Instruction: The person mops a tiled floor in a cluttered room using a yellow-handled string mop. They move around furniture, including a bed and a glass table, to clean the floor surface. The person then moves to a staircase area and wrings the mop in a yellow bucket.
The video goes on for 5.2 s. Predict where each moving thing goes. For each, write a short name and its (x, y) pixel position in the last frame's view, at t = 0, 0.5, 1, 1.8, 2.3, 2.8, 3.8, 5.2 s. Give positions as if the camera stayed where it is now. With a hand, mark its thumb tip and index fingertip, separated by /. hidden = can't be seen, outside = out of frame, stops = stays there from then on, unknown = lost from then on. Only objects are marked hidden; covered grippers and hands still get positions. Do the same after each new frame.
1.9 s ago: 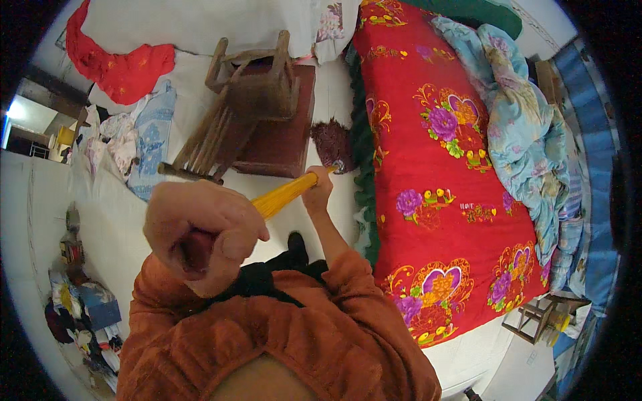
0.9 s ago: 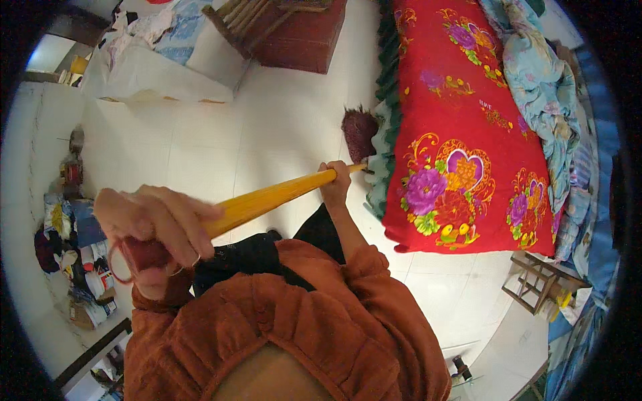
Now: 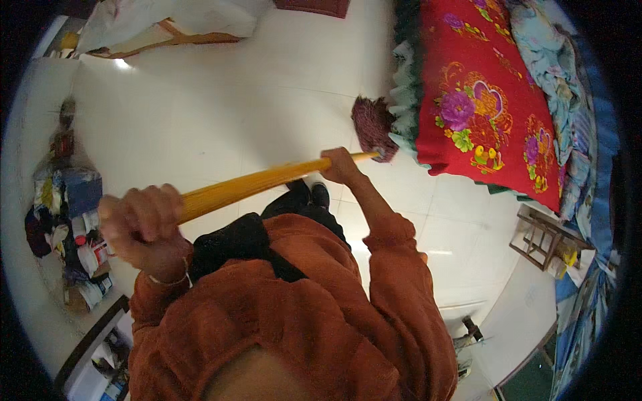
yellow-handled string mop: (314, 165) (258, 194) (165, 150) (156, 177) (156, 227) (112, 209) (77, 142) (61, 141)
left hand: (105, 222)/(134, 230) (93, 320)/(107, 316) (102, 281)/(101, 277) (123, 289)/(118, 290) (87, 302)/(97, 297) (58, 253)/(64, 260) (11, 186)/(14, 187) unknown
right hand: (320, 166)/(326, 164) (271, 171)/(280, 174) (200, 128)/(204, 132) (190, 154)/(195, 149) (215, 199)/(205, 188) (161, 193)/(158, 188) (96, 144)/(96, 142) (78, 138)/(78, 134)

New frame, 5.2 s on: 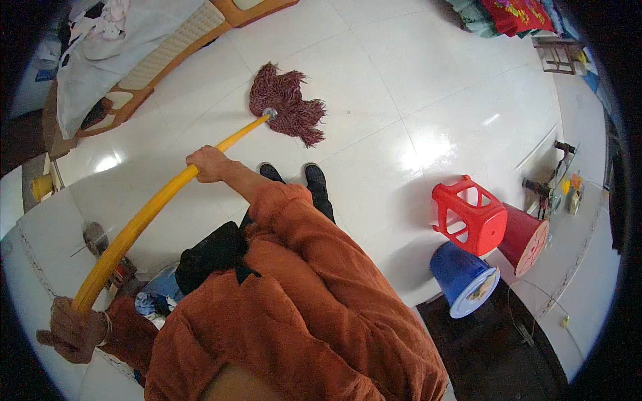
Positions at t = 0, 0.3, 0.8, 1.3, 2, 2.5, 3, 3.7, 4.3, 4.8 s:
yellow-handled string mop: (187, 175) (262, 165) (351, 159) (207, 207) (268, 166) (387, 132) (308, 177) (163, 156) (131, 109) (87, 172)
left hand: (59, 340)/(60, 333) (92, 338)/(100, 331) (255, 290)/(265, 285) (110, 350)/(111, 348) (113, 357)/(123, 351) (280, 212)/(291, 212) (177, 237)/(184, 251) (97, 259)/(97, 266) (66, 200)/(64, 199) (50, 256)/(57, 260)
right hand: (198, 173)/(194, 169) (267, 161)/(262, 156) (353, 141)/(350, 139) (218, 197)/(214, 193) (266, 158)/(261, 156) (372, 125)/(371, 122) (333, 160)/(330, 159) (217, 120)/(216, 119) (187, 84)/(186, 79) (125, 154)/(121, 151)

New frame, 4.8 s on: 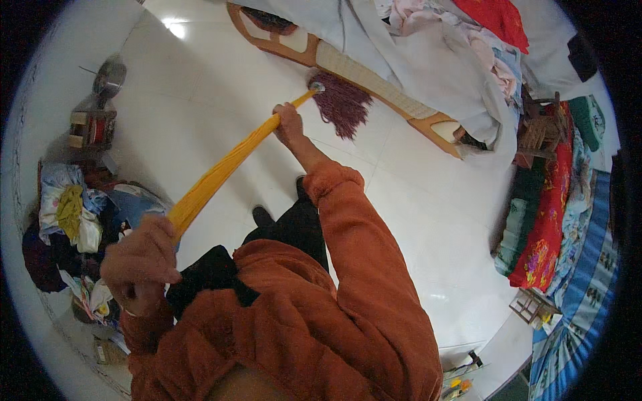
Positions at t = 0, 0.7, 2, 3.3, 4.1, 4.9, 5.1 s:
yellow-handled string mop: (268, 127) (306, 144) (186, 99) (144, 100) (169, 127) (96, 106) (102, 120)
left hand: (172, 268)/(178, 278) (170, 268)/(177, 267) (71, 152)/(75, 157) (23, 157)/(24, 155) (70, 106)/(73, 117) (16, 150)/(16, 149) (21, 162)/(21, 158)
right hand: (273, 122)/(275, 115) (314, 143)/(315, 137) (234, 106)/(234, 102) (179, 113)/(179, 109) (223, 153)/(225, 148) (121, 107)/(120, 101) (130, 119)/(131, 116)

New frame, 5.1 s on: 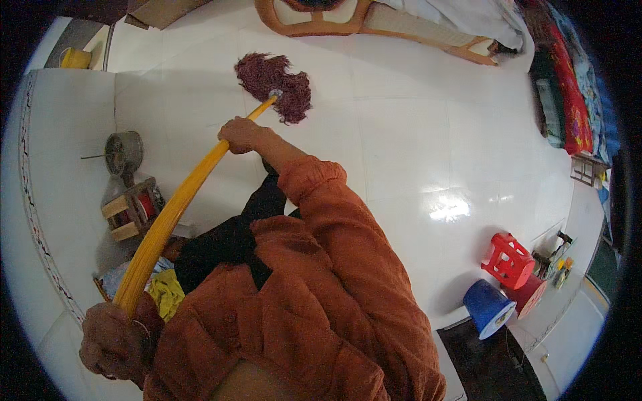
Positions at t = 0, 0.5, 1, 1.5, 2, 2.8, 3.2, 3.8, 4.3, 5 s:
yellow-handled string mop: (217, 153) (357, 171) (336, 205) (182, 198) (117, 153) (104, 128) (139, 163) (80, 151) (78, 132) (140, 88)
left hand: (100, 309)/(94, 304) (250, 283)/(252, 257) (234, 267)/(250, 262) (64, 235)/(62, 226) (22, 231)/(24, 231) (18, 164)/(21, 166) (56, 140)/(61, 133) (19, 183)/(19, 180) (17, 193)/(20, 198) (52, 135)/(57, 129)
right hand: (230, 147)/(227, 144) (362, 148)/(361, 145) (366, 185)/(364, 182) (250, 187)/(241, 175) (145, 155)/(140, 148) (132, 128)/(132, 124) (187, 169)/(187, 166) (121, 146)/(119, 143) (107, 126)/(105, 123) (199, 87)/(197, 84)

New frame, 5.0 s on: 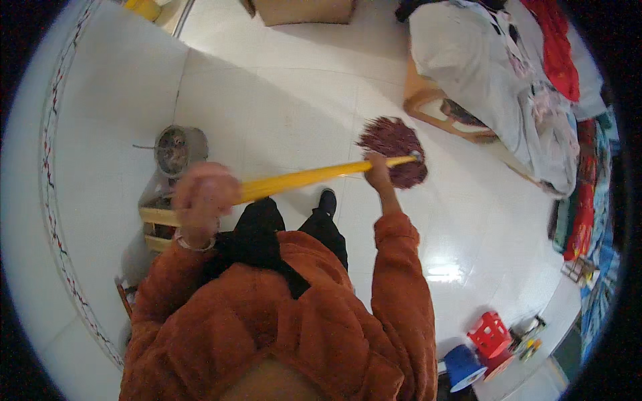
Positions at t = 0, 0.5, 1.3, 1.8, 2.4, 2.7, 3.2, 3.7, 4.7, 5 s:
yellow-handled string mop: (354, 167) (281, 122) (158, 95) (186, 150) (195, 175) (162, 120) (118, 63) (144, 33) (158, 2) outside
left hand: (218, 187)/(232, 181) (145, 125)/(156, 111) (59, 169)/(59, 163) (62, 211)/(66, 191) (75, 151)/(79, 163) (59, 104)/(59, 119) (49, 89)/(50, 93) (71, 54)/(80, 43) (127, 5)/outside outside
right hand: (366, 165)/(367, 162) (321, 135)/(320, 133) (192, 97)/(188, 96) (236, 144)/(234, 143) (249, 189)/(247, 175) (221, 150)/(215, 137) (166, 69)/(163, 65) (180, 52)/(178, 42) (174, 14)/(177, 13) (171, 4)/(176, 4)

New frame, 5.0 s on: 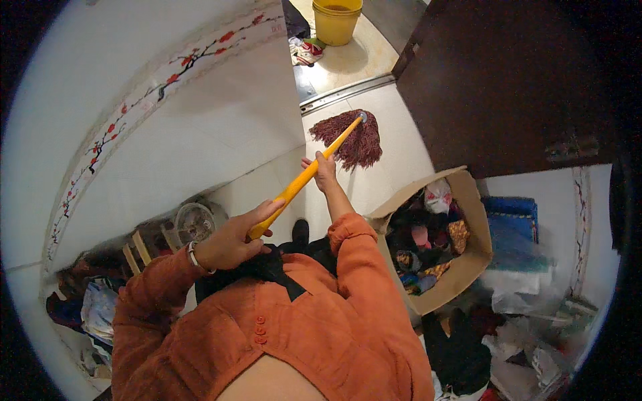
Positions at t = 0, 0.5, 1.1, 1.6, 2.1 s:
yellow-handled string mop: (311, 170) (341, 121) (345, 123) (339, 82) (349, 24)
left hand: (262, 248)/(283, 202) (292, 179)/(313, 144) (306, 213)/(301, 172) (281, 243)/(274, 207) (343, 200)/(328, 165)
right hand: (317, 153)/(322, 152) (335, 121)/(335, 123) (335, 127)/(337, 128) (324, 90)/(327, 91) (338, 27)/(342, 28)

